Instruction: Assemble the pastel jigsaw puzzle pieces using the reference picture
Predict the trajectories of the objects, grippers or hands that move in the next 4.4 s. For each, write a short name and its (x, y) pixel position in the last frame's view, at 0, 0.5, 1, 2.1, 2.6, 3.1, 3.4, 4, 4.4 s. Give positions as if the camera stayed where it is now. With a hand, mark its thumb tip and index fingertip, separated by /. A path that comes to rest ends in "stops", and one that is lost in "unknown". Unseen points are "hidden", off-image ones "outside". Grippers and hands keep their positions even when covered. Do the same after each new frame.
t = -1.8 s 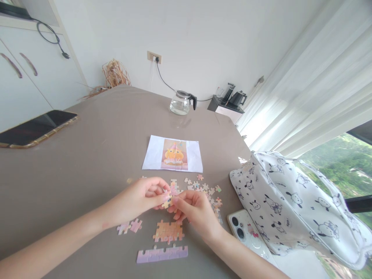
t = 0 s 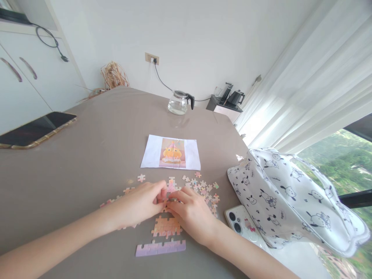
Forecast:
left hand: (163, 202)/(161, 202) (162, 202)/(160, 208) (155, 210)/(161, 210) (162, 205)/(168, 202) (164, 212)/(170, 203) (165, 224)/(169, 206) (162, 226)/(169, 207) (157, 230)/(168, 200) (154, 221)/(165, 197)
right hand: (171, 206)/(170, 212) (174, 206)/(172, 213) (184, 207)/(181, 203) (179, 207)/(179, 206) (175, 209)/(170, 207) (176, 213)/(169, 210) (178, 212)/(168, 207) (172, 229)/(167, 221) (168, 230)/(165, 220)

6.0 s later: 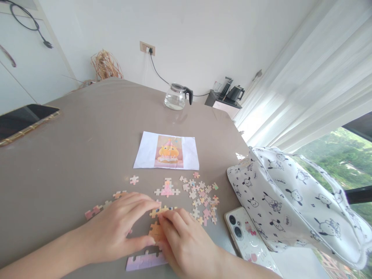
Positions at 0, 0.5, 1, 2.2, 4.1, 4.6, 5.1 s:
left hand: (151, 235)/(158, 209) (154, 236)/(159, 209) (150, 246)/(153, 211) outside/(152, 243) unknown
right hand: (159, 239)/(157, 224) (189, 217)/(176, 213) (189, 224)/(178, 218) (169, 266)/(166, 245) (163, 267)/(162, 244) (213, 212)/(201, 211) (203, 224)/(200, 228)

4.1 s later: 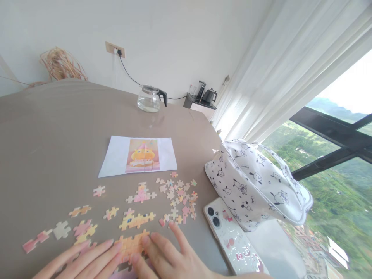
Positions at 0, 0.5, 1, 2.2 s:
right hand: outside/(137, 256) (190, 208)/(178, 210) (183, 223)/(179, 228) (180, 223)/(176, 228)

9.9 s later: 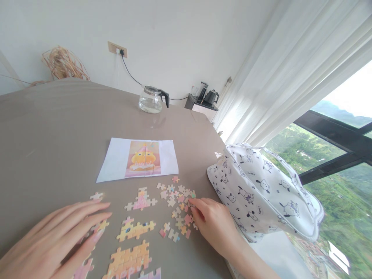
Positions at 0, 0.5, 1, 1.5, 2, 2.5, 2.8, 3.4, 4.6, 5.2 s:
pale pink puzzle piece: hidden hidden hidden hidden hidden hidden hidden (175, 194) (179, 195) (163, 215)
right hand: (199, 209)/(190, 207) (196, 210)/(189, 208) (195, 209)/(189, 208) (193, 208)/(188, 208) (193, 208)/(187, 210) (193, 208)/(187, 210) (192, 201)/(189, 198) (180, 193)/(178, 195) (183, 196)/(181, 197) (166, 214)/(164, 214)

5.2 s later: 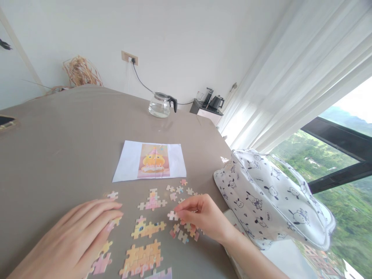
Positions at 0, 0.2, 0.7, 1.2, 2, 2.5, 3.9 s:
pale pink puzzle piece: (173, 215) (171, 218) (170, 220) (169, 221) (165, 229) (163, 232) (172, 234)
left hand: (107, 228)/(119, 216) (105, 229)/(118, 219) (106, 229)/(118, 218) (113, 229)/(121, 218) (116, 228)/(123, 220) (116, 228)/(123, 219) (113, 231)/(121, 219)
right hand: (176, 215)/(174, 215) (176, 220)/(172, 217) (172, 224)/(170, 221) (175, 223)/(171, 221) (170, 230)/(172, 229) (172, 232)/(173, 227) (180, 231)/(178, 228)

